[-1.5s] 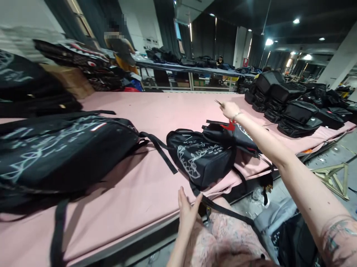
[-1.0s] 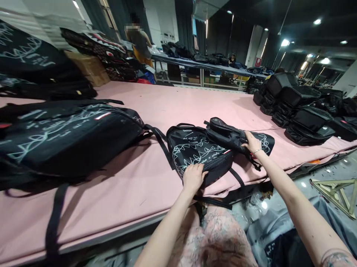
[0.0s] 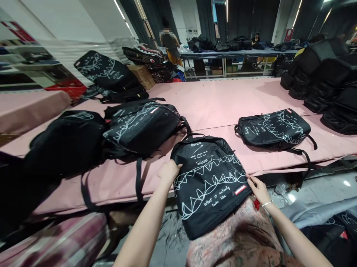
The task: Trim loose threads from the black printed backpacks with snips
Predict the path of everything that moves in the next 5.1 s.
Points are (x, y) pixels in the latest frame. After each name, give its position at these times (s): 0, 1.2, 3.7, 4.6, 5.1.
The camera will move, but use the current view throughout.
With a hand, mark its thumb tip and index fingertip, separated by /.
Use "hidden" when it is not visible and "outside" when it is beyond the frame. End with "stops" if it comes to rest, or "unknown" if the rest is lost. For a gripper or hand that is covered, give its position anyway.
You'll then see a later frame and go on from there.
black printed backpack: (209, 184) (219, 197) (222, 177) stops
thread snips with red tie: (250, 179) (253, 165) hidden (266, 198) (269, 199)
left hand: (182, 163)/(175, 165) (191, 166)/(192, 168) (240, 194)/(244, 189) (263, 182)/(262, 186) (259, 183)/(259, 186)
right hand: (249, 180)/(245, 175) (248, 160)/(249, 168) unknown

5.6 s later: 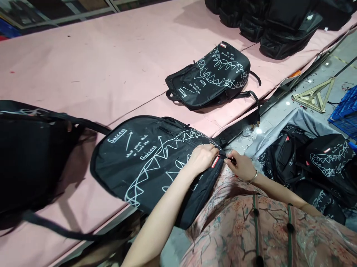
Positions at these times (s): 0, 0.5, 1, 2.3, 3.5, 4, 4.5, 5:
thread snips with red tie: (226, 157) (227, 156) (225, 172) (226, 147) (224, 145) stops
left hand: (217, 154)/(216, 155) (208, 152)/(211, 150) (207, 170)/(211, 168) (207, 184)/(208, 182) (207, 161)/(209, 164) (207, 162)/(209, 165) (210, 158)/(213, 162) (203, 160)/(205, 162)
right hand: (226, 161)/(228, 158) (228, 160)/(229, 159) (224, 175)/(223, 170) (224, 149)/(222, 148) stops

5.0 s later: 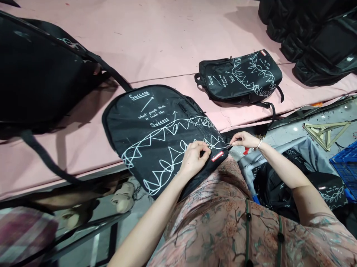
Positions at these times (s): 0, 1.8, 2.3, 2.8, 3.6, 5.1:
black printed backpack: (163, 139) (168, 146) (170, 129) (178, 132) (177, 135) (182, 135)
thread snips with red tie: (230, 145) (229, 131) (240, 121) (196, 160) (174, 163) (167, 174)
left hand: (209, 151)/(210, 153) (198, 183)/(199, 167) (180, 170)/(182, 155) unknown
right hand: (232, 146)/(231, 146) (231, 134)/(226, 141) (238, 125)/(221, 127) (196, 162)/(193, 164) (166, 164)/(171, 167) (170, 178)/(171, 169)

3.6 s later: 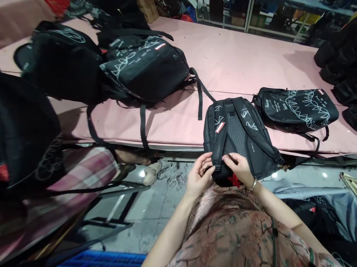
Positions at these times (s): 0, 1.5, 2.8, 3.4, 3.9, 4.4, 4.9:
thread snips with red tie: (229, 160) (222, 167) (217, 140) (214, 155) (213, 154) (213, 156) (220, 149)
left hand: (214, 168)/(210, 154) (208, 167)/(207, 167) (206, 161)/(207, 158) (204, 162)/(206, 159) (205, 162)/(207, 159) stops
right hand: (224, 159)/(224, 162) (225, 171)/(224, 165) (216, 145)/(215, 141) (220, 157)/(218, 154) (218, 156)/(216, 154) (215, 158)/(213, 154) (218, 153)/(217, 150)

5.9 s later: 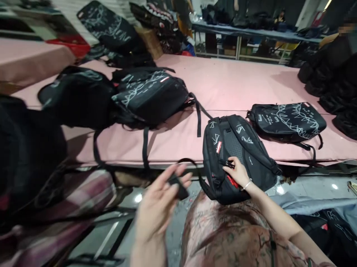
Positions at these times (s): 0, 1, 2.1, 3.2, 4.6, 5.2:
black printed backpack: (237, 157) (239, 153) (239, 154) (240, 153) (229, 157) (226, 158)
thread snips with red tie: (228, 164) (223, 180) (230, 175) (232, 179) (220, 160) (219, 158)
left hand: (179, 186)/(174, 169) (218, 187)/(215, 169) (220, 180)/(217, 195) (217, 185)/(214, 198) (211, 168)/(211, 163) (210, 168)/(211, 163)
right hand: (225, 168)/(227, 162) (227, 181)/(225, 180) (235, 177)/(230, 173) (237, 181)/(233, 180) (220, 161)/(221, 162) (218, 160)/(220, 160)

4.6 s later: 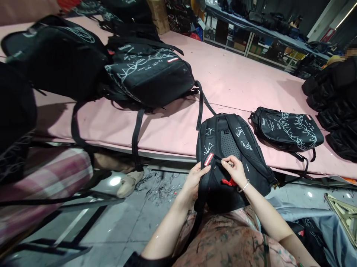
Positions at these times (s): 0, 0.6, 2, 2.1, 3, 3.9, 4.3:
black printed backpack: (231, 159) (229, 160) (224, 163) (225, 164) (222, 163) stops
thread snips with red tie: (222, 160) (221, 159) (216, 149) (216, 147) (212, 143) stops
left hand: (212, 168)/(212, 162) (211, 167)/(212, 162) (200, 171)/(203, 163) (199, 172)/(202, 163) (196, 171)/(200, 162) stops
right hand: (222, 162)/(223, 163) (221, 161)/(221, 161) (216, 152)/(215, 150) (215, 151)/(214, 149) (210, 149)/(210, 146) stops

